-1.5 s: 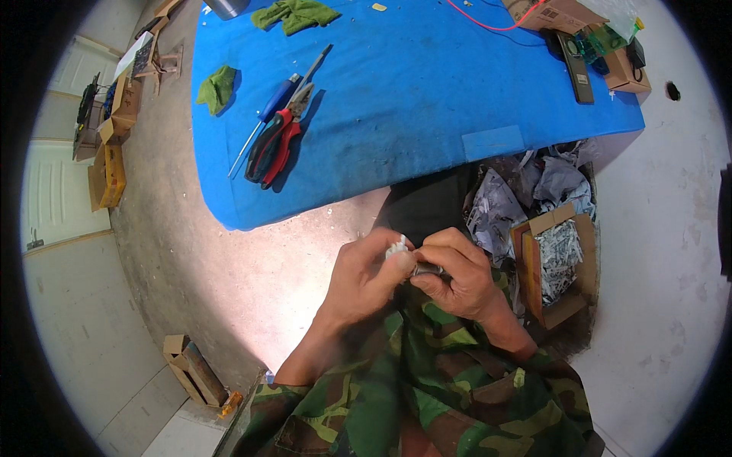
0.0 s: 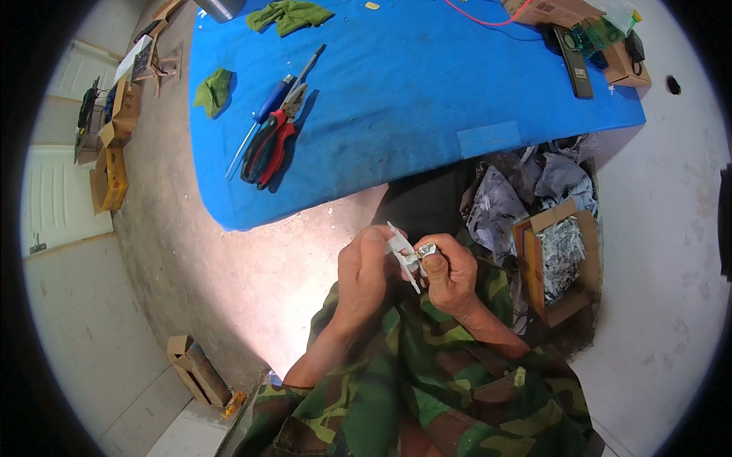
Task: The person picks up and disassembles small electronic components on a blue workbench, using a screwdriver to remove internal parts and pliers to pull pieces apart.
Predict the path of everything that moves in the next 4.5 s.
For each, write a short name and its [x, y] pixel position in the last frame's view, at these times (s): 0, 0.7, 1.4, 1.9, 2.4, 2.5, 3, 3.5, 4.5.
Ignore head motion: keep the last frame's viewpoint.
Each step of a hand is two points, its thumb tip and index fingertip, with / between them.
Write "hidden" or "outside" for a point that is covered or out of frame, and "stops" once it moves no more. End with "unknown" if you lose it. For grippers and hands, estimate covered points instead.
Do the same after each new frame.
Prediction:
white plastic housing: [403, 254] [404, 241] [418, 258] [419, 263] [355, 242] [358, 244] [383, 225] [358, 191] hidden
small silver motor: [428, 251] [424, 245] hidden hidden [513, 210] [495, 218] [475, 224] [456, 231] [456, 234]
left hand: [372, 230]/[399, 238] [421, 261]/[412, 247] [428, 282]/[410, 281] [419, 284]/[405, 274] [364, 261]/[352, 257] [372, 258]/[364, 251] [385, 240]/[390, 228] [359, 210]/[366, 192] [447, 243]/[443, 222]
right hand: [424, 254]/[416, 254] [426, 246]/[418, 253] [429, 258]/[423, 258] [424, 272]/[425, 256] [515, 207]/[501, 209] [495, 221]/[481, 217] [470, 241]/[461, 219] [455, 242]/[446, 223] [452, 249]/[454, 224]

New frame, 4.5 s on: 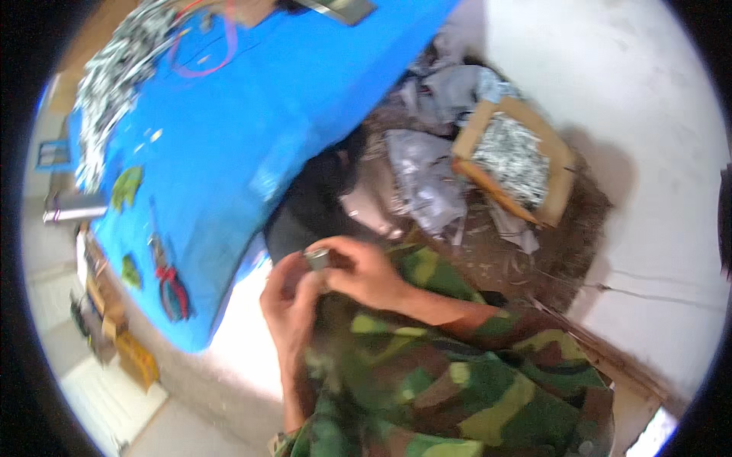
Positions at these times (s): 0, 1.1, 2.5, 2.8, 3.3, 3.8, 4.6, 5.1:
small silver motor: [318, 259] [305, 286] [313, 259] [316, 256] [318, 261] [315, 278] [314, 267] [319, 271]
narrow green circuit board: hidden hidden [308, 276] [307, 274] [314, 288] [309, 292] stops
left hand: [311, 275]/[301, 257] [300, 297]/[299, 284] [304, 291]/[297, 273] [333, 299]/[306, 285] [329, 300]/[317, 294] [321, 310]/[315, 303] [315, 310]/[305, 301] [306, 318]/[298, 308]
right hand: [322, 275]/[310, 252] [310, 291]/[304, 275] [315, 266]/[312, 264] [317, 260]/[312, 259] [313, 264]/[313, 280] [312, 265]/[313, 291] [309, 270]/[321, 277] [317, 283]/[323, 276]

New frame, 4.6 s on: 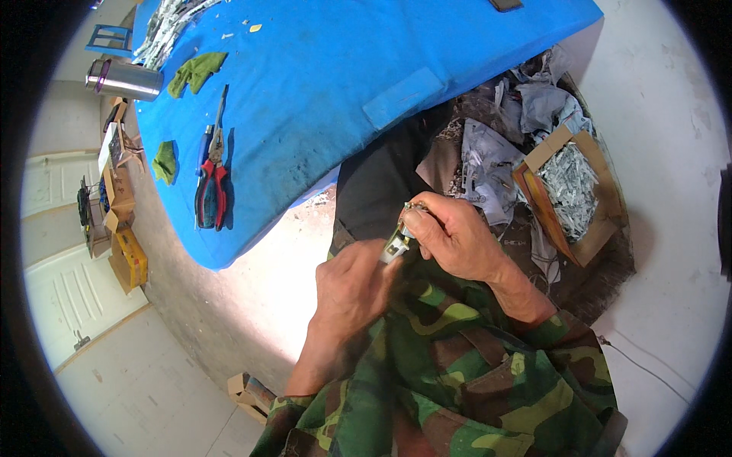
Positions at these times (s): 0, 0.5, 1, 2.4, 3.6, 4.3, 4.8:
small silver motor: [413, 215] [418, 221] [419, 229] [410, 238] [415, 240] [409, 254] [399, 252]
narrow green circuit board: [396, 238] [391, 237] [384, 241] [388, 251] [383, 265] [390, 268] [385, 250]
left hand: [391, 260]/[385, 247] [379, 265]/[373, 252] [365, 265]/[363, 246] [388, 269]/[387, 257] [347, 268]/[380, 259] [378, 273]/[380, 275] [379, 257]/[373, 256]
right hand: [409, 216]/[412, 228] [414, 232]/[418, 227] [425, 235]/[425, 233] [418, 247]/[411, 229] [426, 250]/[412, 229] [415, 266]/[402, 245] [403, 264]/[409, 249]

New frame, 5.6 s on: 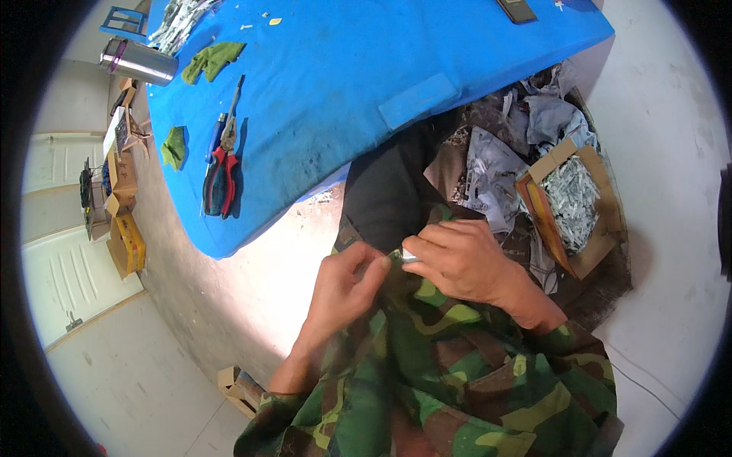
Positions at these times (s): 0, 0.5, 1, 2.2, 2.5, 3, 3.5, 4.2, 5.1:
small silver motor: [409, 256] [429, 268] [426, 267] [414, 259] [401, 255] [405, 256] [413, 249] [409, 253] [394, 252]
narrow green circuit board: [393, 257] [402, 279] [399, 279] [390, 269] [385, 249] [383, 250] [382, 253] [385, 250] [381, 265]
left hand: [386, 261]/[381, 267] [388, 280]/[387, 290] [384, 283]/[384, 293] [377, 272]/[374, 283] [376, 258]/[374, 262] [372, 252]/[370, 261] [370, 259]/[373, 270] [376, 253]/[374, 260] [368, 265]/[373, 274]
right hand: [415, 268]/[412, 244] [429, 283]/[417, 265] [423, 286]/[411, 263] [413, 274]/[398, 252] [409, 265]/[404, 244] [402, 262]/[401, 239] [405, 266]/[402, 244] [404, 263]/[402, 241] [407, 252]/[380, 254]

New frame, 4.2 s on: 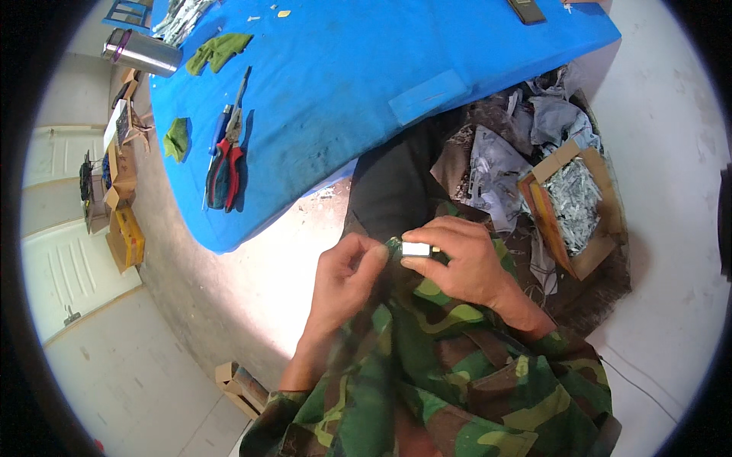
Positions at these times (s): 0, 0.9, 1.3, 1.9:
small silver motor: [416, 249] [402, 248] [415, 237] [423, 210]
narrow green circuit board: [392, 246] [389, 260] [384, 244] [321, 215]
left hand: [383, 249]/[380, 256] [377, 260]/[380, 270] [371, 248]/[372, 260] [312, 226]/[324, 216]
right hand: [411, 260]/[410, 237] [415, 248]/[387, 250] [406, 253]/[408, 228] [442, 208]/[419, 211]

